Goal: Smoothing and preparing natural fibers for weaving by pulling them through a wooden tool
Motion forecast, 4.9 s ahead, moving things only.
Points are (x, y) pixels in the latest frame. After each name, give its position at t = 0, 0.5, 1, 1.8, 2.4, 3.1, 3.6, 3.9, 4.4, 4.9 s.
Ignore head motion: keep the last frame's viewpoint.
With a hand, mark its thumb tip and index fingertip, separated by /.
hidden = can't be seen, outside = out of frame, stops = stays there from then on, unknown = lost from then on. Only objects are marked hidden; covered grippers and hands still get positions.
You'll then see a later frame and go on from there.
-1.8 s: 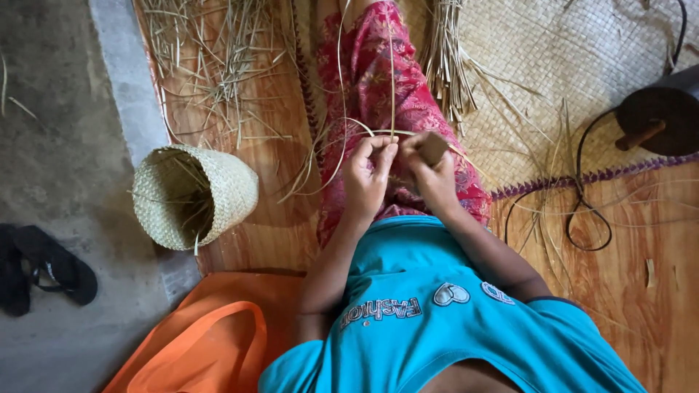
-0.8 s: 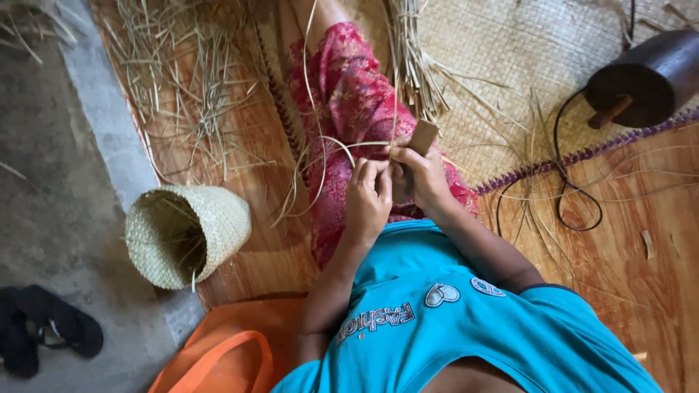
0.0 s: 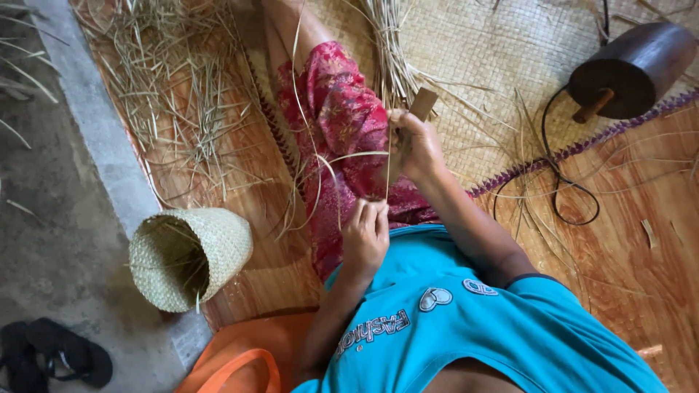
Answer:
flat wooden tool: (414, 118) (411, 152) (471, 137) (382, 168) (368, 190) (384, 177) (367, 195) (366, 202) (371, 199) (400, 156)
thin dried fiber strip: (389, 158) (373, 155) (403, 161) (348, 146) (301, 135) (331, 138) (326, 129) (319, 125) (304, 139) (354, 137)
left hand: (387, 206)/(386, 212) (371, 203)/(368, 177) (375, 199)/(372, 194) (352, 188)/(354, 182) (337, 169)/(334, 171) (352, 164)/(351, 158) (337, 148)/(340, 140) (331, 135)/(333, 128) (295, 141)/(300, 133) (366, 158)/(364, 153)
right hand: (393, 118)/(388, 115) (387, 161)/(383, 152) (434, 133)/(432, 130) (361, 178)/(360, 178) (359, 191)/(365, 191) (373, 187)/(371, 186) (363, 202)/(364, 203) (359, 207)/(362, 208) (359, 195)/(357, 198) (374, 168)/(375, 160)

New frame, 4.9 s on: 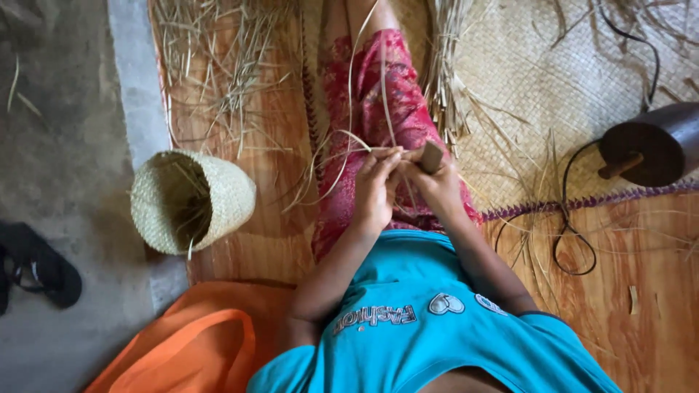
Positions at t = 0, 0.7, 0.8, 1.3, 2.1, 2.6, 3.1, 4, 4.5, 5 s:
flat wooden tool: (429, 162) (405, 165) (406, 166) (406, 181) (444, 184) (464, 167) (539, 141) (429, 160) (472, 138) (491, 135)
thin dried fiber strip: (390, 131) (386, 109) (387, 106) (378, 99) (408, 148) (429, 163) (405, 161) (412, 164) (431, 174) (405, 194)
left hand: (397, 154)/(397, 149) (389, 136)/(391, 136) (391, 132)/(392, 131) (383, 111)/(385, 109) (423, 149)/(422, 142) (422, 166)/(424, 163) (393, 167)/(395, 163) (418, 181)/(413, 185) (408, 204)/(403, 212) (335, 248)/(336, 247)
right hand: (400, 167)/(403, 160) (392, 168)/(398, 162) (394, 169)/(400, 163) (393, 181)/(394, 175) (411, 187)/(411, 181) (445, 152)/(447, 157) (536, 119)/(525, 129) (418, 149)/(431, 161) (463, 111)/(471, 136) (488, 105)/(491, 137)

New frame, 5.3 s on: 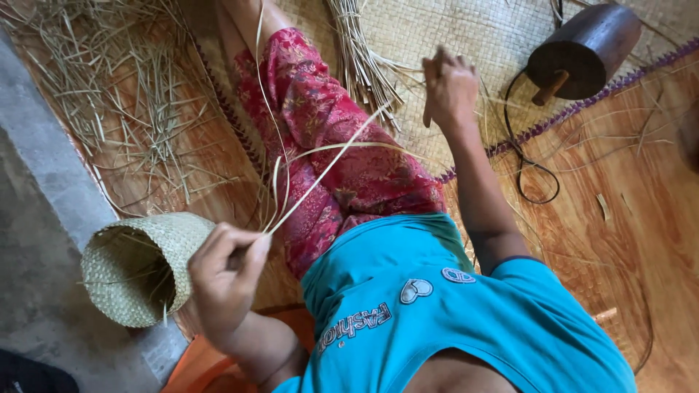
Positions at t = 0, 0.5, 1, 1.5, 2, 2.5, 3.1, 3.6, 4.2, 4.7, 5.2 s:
flat wooden tool: (429, 93) (359, 160) (412, 110) (392, 145) (401, 152) (369, 153) (394, 136) (424, 120) (393, 135) (433, 126) (379, 156)
thin dried fiber strip: (328, 169) (365, 178) (333, 204) (365, 163) (376, 162) (362, 169) (370, 164) (344, 166) (364, 171) (333, 163) (355, 168)
left hand: (267, 238)/(266, 246) (342, 200)/(336, 207) (232, 326)/(232, 330) (329, 178)/(325, 170) (363, 179)/(359, 176) (362, 176)/(356, 176) (358, 182)/(351, 190) (329, 184)/(327, 189) (349, 196)/(342, 206) (323, 184)/(326, 184) (352, 177)/(356, 181)
right hand: (424, 57)/(428, 68) (341, 158)/(353, 162) (400, 81)/(406, 108) (371, 128)/(392, 146) (381, 141)/(397, 158) (353, 147)/(364, 147) (374, 118)/(398, 135) (417, 92)/(412, 102) (374, 119)/(391, 136) (419, 98)/(412, 97) (352, 155)/(358, 160)

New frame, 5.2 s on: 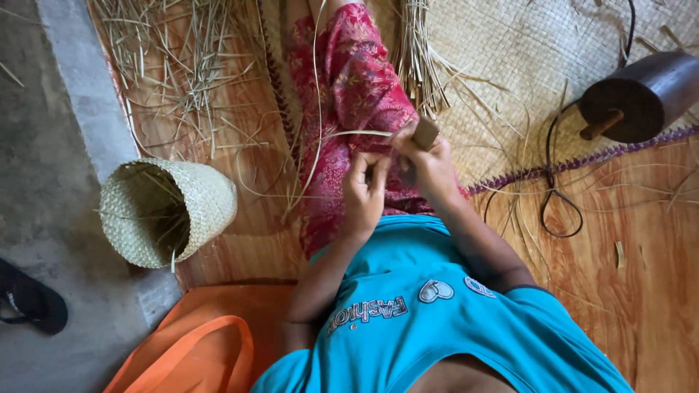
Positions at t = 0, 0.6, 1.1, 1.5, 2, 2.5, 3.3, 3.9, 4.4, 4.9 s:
flat wooden tool: (419, 145) (402, 154) (388, 161) (386, 164) (386, 165) (407, 142) (512, 114) (402, 161) (400, 159) (403, 168)
thin dried fiber strip: (391, 153) (340, 130) (344, 132) (343, 128) (337, 124) (364, 168) (372, 131) (354, 148) (369, 129) (373, 144)
left hand: (387, 161)/(389, 166) (339, 122)/(343, 117) (358, 150)/(359, 143) (350, 140)/(352, 136) (338, 130)/(340, 126) (365, 140)/(368, 140) (374, 151)/(375, 143) (332, 134)/(331, 125) (342, 143)/(347, 139) (375, 161)/(376, 158)
right hand: (392, 138)/(397, 145) (381, 161)/(381, 164) (373, 166)/(373, 167) (372, 169)/(371, 170) (369, 171)/(369, 174) (372, 153)/(375, 134) (512, 109)/(500, 107) (382, 173)/(383, 166) (379, 172)/(383, 168) (378, 167)/(379, 163)

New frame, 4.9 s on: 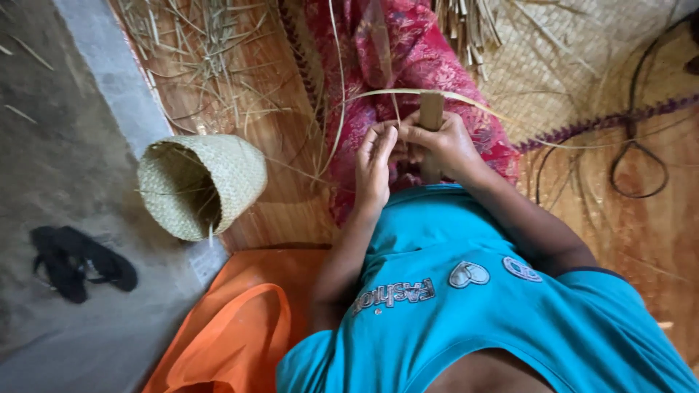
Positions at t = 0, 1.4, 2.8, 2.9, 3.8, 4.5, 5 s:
flat wooden tool: (430, 135) (431, 118) (414, 147) (413, 148) (426, 95) (414, 118) (413, 124)
thin dried fiber strip: (395, 109) (410, 123) (402, 91) (404, 86) (401, 63) (379, 60) (350, 91)
left hand: (397, 129)/(400, 125) (412, 143)/(411, 145) (388, 142)/(391, 150) (392, 141)/(393, 148) (419, 183)/(415, 175) (389, 163)/(367, 139) (378, 133)/(371, 124)
right hand: (401, 135)/(403, 131) (415, 98)/(412, 98) (389, 132)/(392, 131) (390, 130)/(388, 131) (408, 78)/(403, 78) (392, 106)/(390, 103) (390, 133)/(388, 128)

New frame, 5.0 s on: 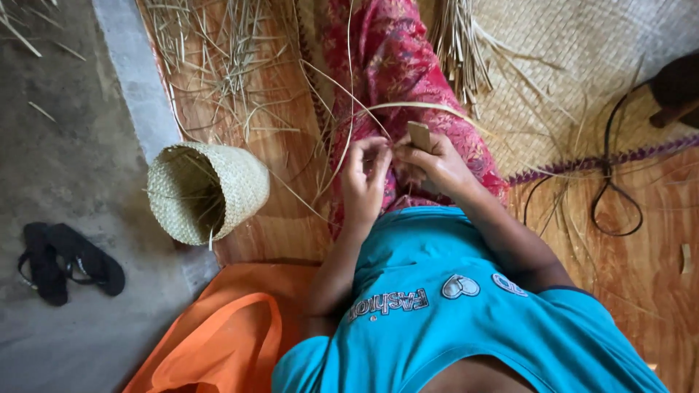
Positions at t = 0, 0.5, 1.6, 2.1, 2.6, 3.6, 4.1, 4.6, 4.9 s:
flat wooden tool: (421, 147) (411, 152) (401, 149) (402, 154) (402, 160) (411, 145) stops
thin dried fiber strip: (366, 111) (361, 119) (361, 122) (360, 119) (356, 121) (382, 123) (387, 125) (398, 120) (398, 121)
left hand: (390, 151)/(383, 142) (383, 142)/(381, 143) (375, 138)/(375, 136) (377, 131)/(376, 131) (346, 101)/(345, 101) (382, 142)/(382, 140) (390, 145)/(390, 143) (391, 144)/(389, 139) (393, 146)/(390, 146)
right hand: (398, 153)/(397, 148) (391, 155)/(394, 158) (386, 149)/(386, 150) (388, 150)/(388, 151) (387, 153)/(386, 155) (392, 149)/(392, 144) (392, 144)/(395, 145) (393, 141)/(394, 139) (392, 138)/(393, 138)

